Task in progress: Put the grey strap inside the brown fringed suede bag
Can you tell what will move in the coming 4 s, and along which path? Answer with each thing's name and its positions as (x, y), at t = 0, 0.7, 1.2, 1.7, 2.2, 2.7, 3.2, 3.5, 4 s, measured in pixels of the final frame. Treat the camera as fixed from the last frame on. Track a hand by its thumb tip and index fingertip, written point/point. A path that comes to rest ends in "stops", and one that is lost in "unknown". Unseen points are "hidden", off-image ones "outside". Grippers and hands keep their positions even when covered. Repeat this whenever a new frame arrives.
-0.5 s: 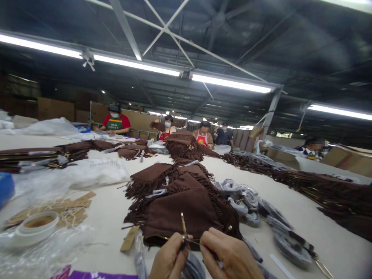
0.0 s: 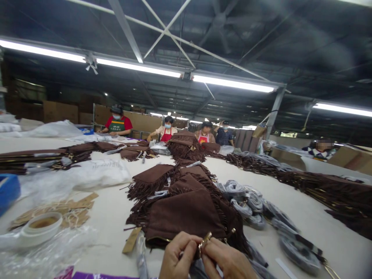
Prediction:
coiled grey strap: (198, 270) outside outside (213, 268) (208, 260) (189, 246) (177, 244) (174, 248) (173, 250)
brown fringed suede bag: (183, 217) (183, 217) (187, 216) (188, 209) (189, 209) (188, 205) stops
left hand: (197, 243)/(205, 248) (219, 221)/(225, 230) (156, 216)/(156, 224) (154, 214)/(155, 220) (164, 212)/(166, 215) (161, 210)/(161, 208) stops
right hand: (206, 257)/(197, 259) (214, 230)/(209, 231) (196, 241)/(201, 250) (195, 226)/(199, 236) (189, 222)/(191, 230) (167, 212)/(166, 219) (170, 215)/(170, 223) (168, 220)/(163, 227) (167, 221)/(163, 228)

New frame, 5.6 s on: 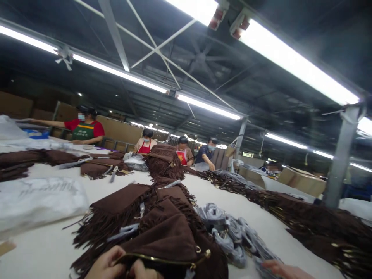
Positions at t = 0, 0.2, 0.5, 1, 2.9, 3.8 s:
brown fringed suede bag: (163, 244) (160, 248) (160, 246) (163, 252) (167, 249) (161, 254)
left hand: (124, 266)/(123, 266) (123, 265)/(123, 264) (120, 269)/(123, 262) (120, 272)/(123, 263) (141, 270)/outside outside

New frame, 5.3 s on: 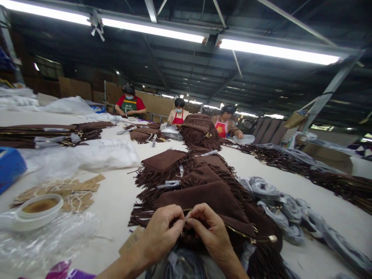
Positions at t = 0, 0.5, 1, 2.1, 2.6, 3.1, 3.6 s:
coiled grey strap: (180, 265) (180, 265) (183, 270) (198, 251) hidden hidden hidden
brown fringed suede bag: (206, 211) (207, 210) (208, 211) (213, 221) (200, 218) (207, 222) (199, 241)
left hand: (182, 221)/(181, 231) (180, 221)/(180, 231) (179, 227)/(180, 235) (178, 222)/(184, 228) (161, 239)/(168, 237) (166, 240)/(172, 239) outside/(230, 278)
right hand: (187, 218)/(191, 221) (187, 220)/(191, 222) (193, 226)/(191, 232) (212, 271)/(206, 262) (203, 263)/(192, 248) (258, 243)/(254, 248) (247, 277)/outside

